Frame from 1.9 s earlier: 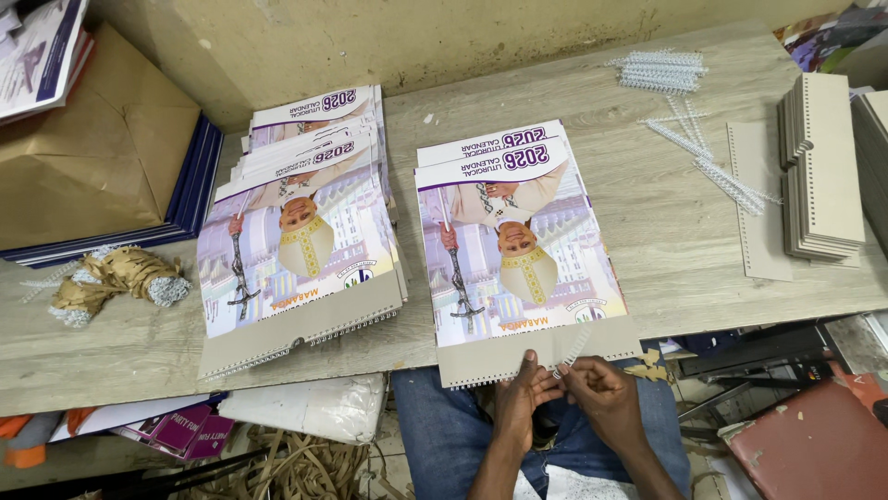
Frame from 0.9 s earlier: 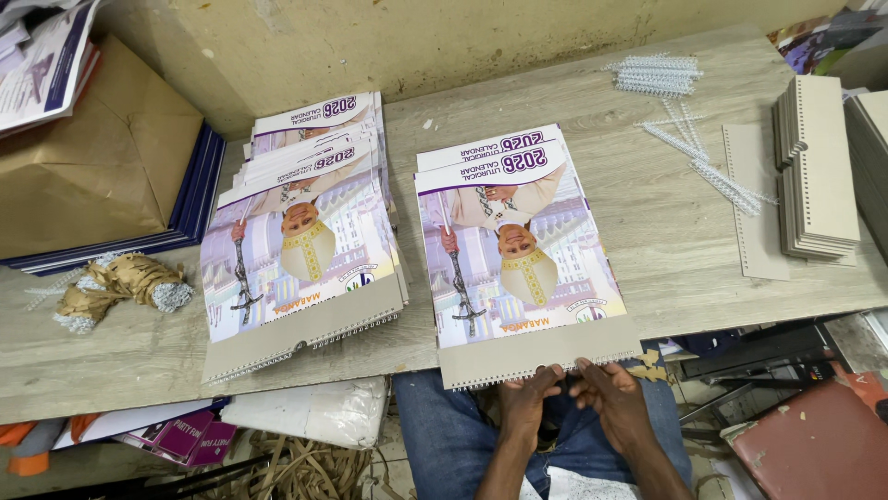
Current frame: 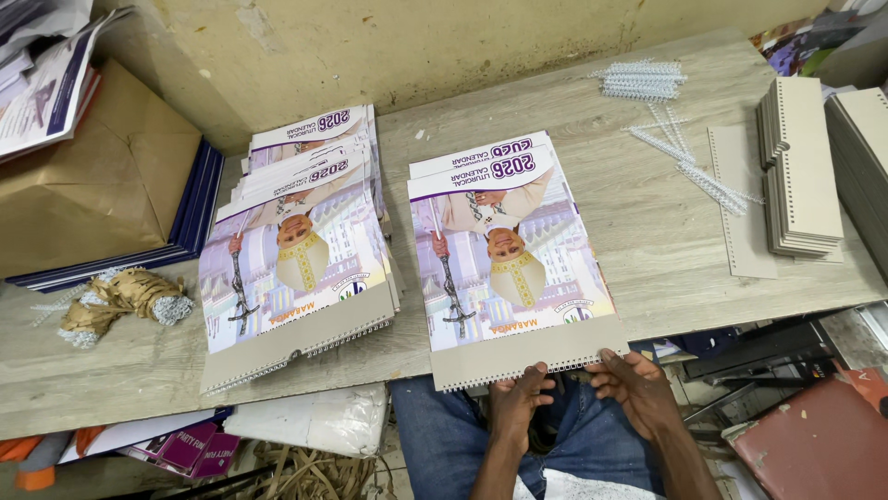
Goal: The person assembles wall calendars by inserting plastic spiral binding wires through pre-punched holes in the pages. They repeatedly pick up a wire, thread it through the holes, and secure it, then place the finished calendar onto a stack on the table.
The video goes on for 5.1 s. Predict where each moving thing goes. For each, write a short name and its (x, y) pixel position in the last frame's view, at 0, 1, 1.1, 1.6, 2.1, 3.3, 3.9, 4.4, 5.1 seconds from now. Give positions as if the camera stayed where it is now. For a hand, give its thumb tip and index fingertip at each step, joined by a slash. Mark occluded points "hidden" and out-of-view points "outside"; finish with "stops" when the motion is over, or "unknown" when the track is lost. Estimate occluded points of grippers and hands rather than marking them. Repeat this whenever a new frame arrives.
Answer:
2026 liturgical calendar: (511, 262) (511, 260) (513, 261) (500, 260) (551, 256) (292, 254) stops
2026 liturgical calendar: hidden hidden hidden hidden (422, 260) (504, 244) (502, 245) (498, 244) (500, 234)
white spiral binding wire: (579, 361) (580, 359) (574, 337) (507, 298) (623, 407) (345, 322) stops
left hand: (544, 364)/(546, 374) (518, 364)/(534, 374) (525, 365)/(540, 377) (518, 367)/(533, 371) (475, 385)/(471, 378) (550, 332)/(539, 320) (531, 327)/(525, 313) (540, 332)/(525, 312) (513, 311)/(512, 300)
right hand: (605, 357)/(605, 364) (578, 351)/(570, 379) (559, 350)/(561, 375) (501, 329)/(527, 345) (621, 389)/(616, 394) (561, 398)/(553, 405) (563, 316)/(562, 320) (561, 319)/(556, 305) (563, 227)/(553, 224)

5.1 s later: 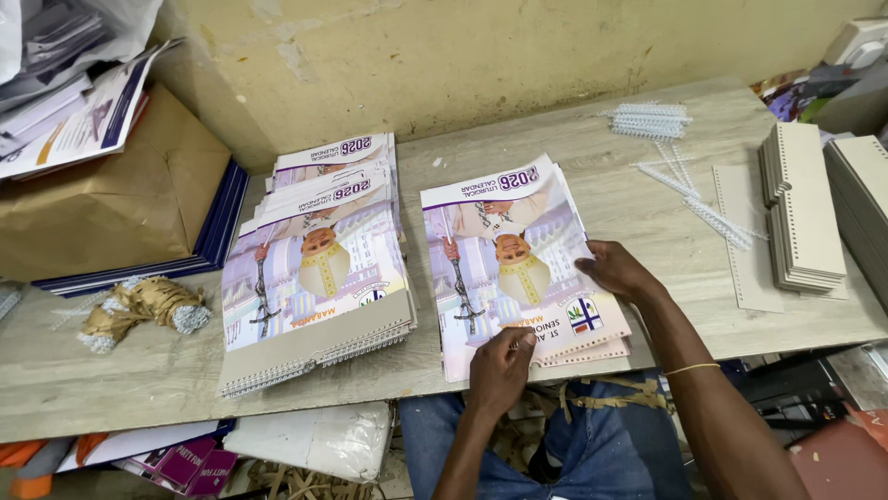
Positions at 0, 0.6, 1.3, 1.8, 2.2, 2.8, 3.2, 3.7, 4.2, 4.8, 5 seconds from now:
2026 liturgical calendar: (516, 264) (571, 199) (541, 284) (524, 300) (527, 298) stops
punched cardboard strip: hidden hidden hidden (802, 197) (807, 198) (578, 337) (567, 383) stops
white spiral binding wire: hidden hidden hidden hidden hidden hidden hidden hidden (676, 225) (619, 227) (619, 227)
white spiral binding wire: hidden hidden hidden hidden hidden hidden hidden hidden (676, 225) (626, 231) (626, 231)
left hand: (529, 339)/(527, 328) (474, 291)/(487, 279) (473, 363)/(459, 365) (475, 403)/(484, 403) (480, 400)/(488, 400) (486, 398)/(497, 394) (470, 406)/(476, 407) (476, 411)/(475, 407) stops
right hand: (577, 260)/(566, 256) (649, 286)/(639, 271) (619, 310)/(606, 302) (794, 272)/(787, 227) (816, 259)/(796, 240) (690, 372)/(669, 363) (671, 372)/(653, 367) (676, 348)/(665, 330) (692, 249)/(697, 244) (672, 214)/(677, 215) (687, 214)/(683, 216)

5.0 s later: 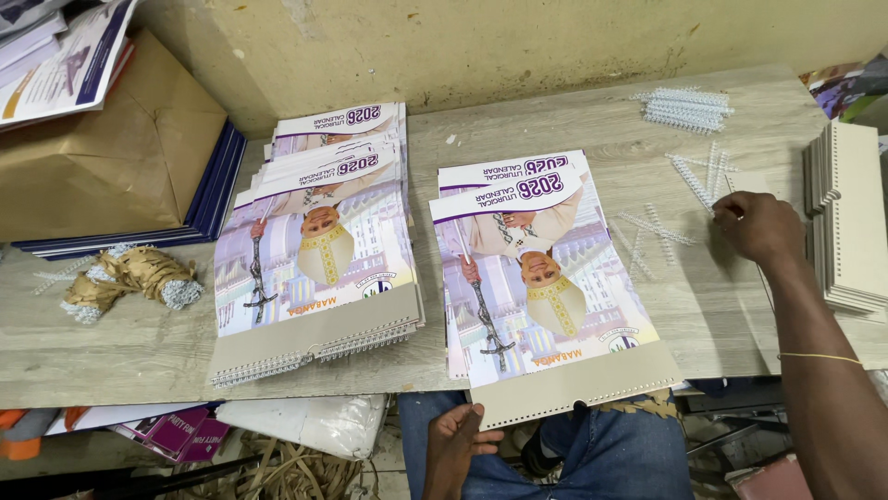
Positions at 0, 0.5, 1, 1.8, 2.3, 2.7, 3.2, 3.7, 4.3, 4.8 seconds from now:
punched cardboard strip: (576, 383) (576, 383) (568, 386) (581, 379) (580, 374) (584, 374) (580, 370) (579, 373) (555, 374) (545, 381)
white spiral binding wire: (631, 253) (631, 247) (601, 329) (541, 419) (543, 412) (541, 412) (538, 404) (538, 410) (508, 400) (496, 406)
white spiral binding wire: (637, 250) (637, 250) (637, 250) (637, 250) (637, 250) (637, 250) (637, 250) (637, 250) (583, 253) (591, 397)
left hand: (479, 405)/(479, 401) (480, 404)/(483, 400) (485, 403)/(492, 401) (487, 400)/(497, 398) (488, 399)/(493, 395) (501, 409)/(499, 399) (505, 409)/(502, 395) (512, 401)/(500, 403) (483, 390)/(481, 398) (556, 388)/(571, 393)
right hand: (720, 212)/(714, 214) (643, 264)/(666, 272) (617, 325)/(610, 338) (515, 434)/(513, 453) (512, 423)/(505, 433) (511, 421)/(525, 451) (546, 399)/(549, 412) (564, 388)/(567, 425) (608, 254)/(606, 244) (605, 405)/(583, 390)

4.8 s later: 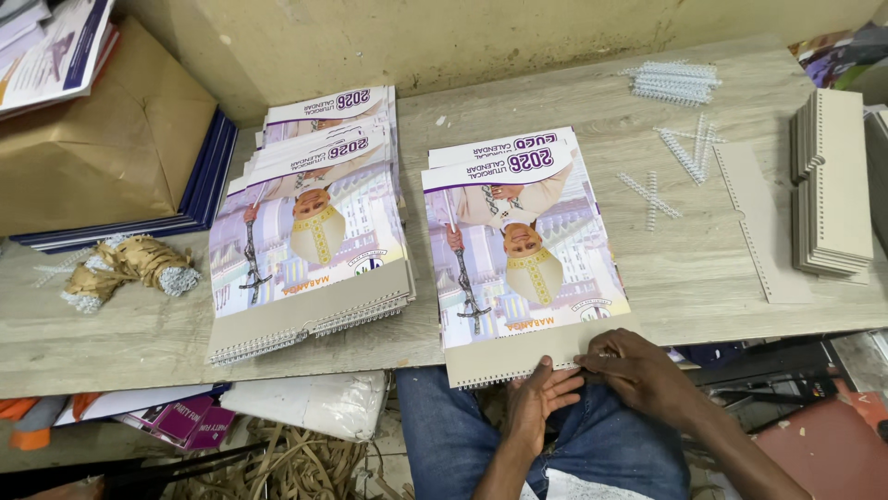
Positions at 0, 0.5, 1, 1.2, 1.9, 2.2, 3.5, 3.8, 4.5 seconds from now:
2026 liturgical calendar: (526, 260) (528, 257) (528, 259) (527, 259) (530, 257) (521, 229) (310, 232) stops
2026 liturgical calendar: (494, 149) (494, 149) (494, 149) (494, 149) (494, 149) (494, 149) (526, 236) (517, 236) (593, 247)
punched cardboard strip: (540, 351) (542, 349) (545, 350) (544, 350) (544, 352) (542, 340) (312, 306) stops
white spiral binding wire: (493, 378) (492, 377) (498, 377) (494, 376) (490, 378) (482, 371) (262, 343) stops
white spiral binding wire: (583, 362) (585, 362) (601, 359) (601, 361) (600, 366) (600, 369) (363, 303) stops
left hand: (549, 356)/(565, 363) (547, 357)/(560, 360) (565, 365)/(565, 371) (562, 365)/(565, 370) (519, 363)/(526, 371) (482, 364)/(491, 393) (552, 318)/(547, 321) (532, 313)/(532, 308) (494, 312)/(460, 287)
right hand: (597, 371)/(575, 358) (591, 375)/(568, 363) (588, 365)/(587, 374) (600, 355)/(599, 366) (595, 359)/(583, 376) (597, 359)/(582, 383) (664, 322)/(652, 320) (612, 301)/(603, 291) (673, 283)/(664, 279)

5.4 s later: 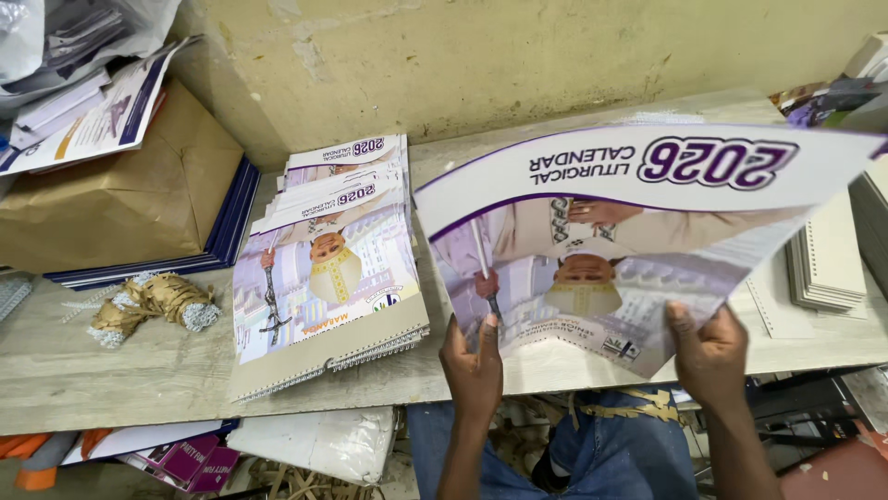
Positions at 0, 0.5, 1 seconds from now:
2026 liturgical calendar: (590, 257) (557, 267) (526, 295)
left hand: (490, 316)/(485, 301) (488, 336)/(488, 333) (478, 400)/(487, 405)
right hand: (670, 311)/(668, 315) (635, 299)/(625, 305) (606, 294)/(603, 297)

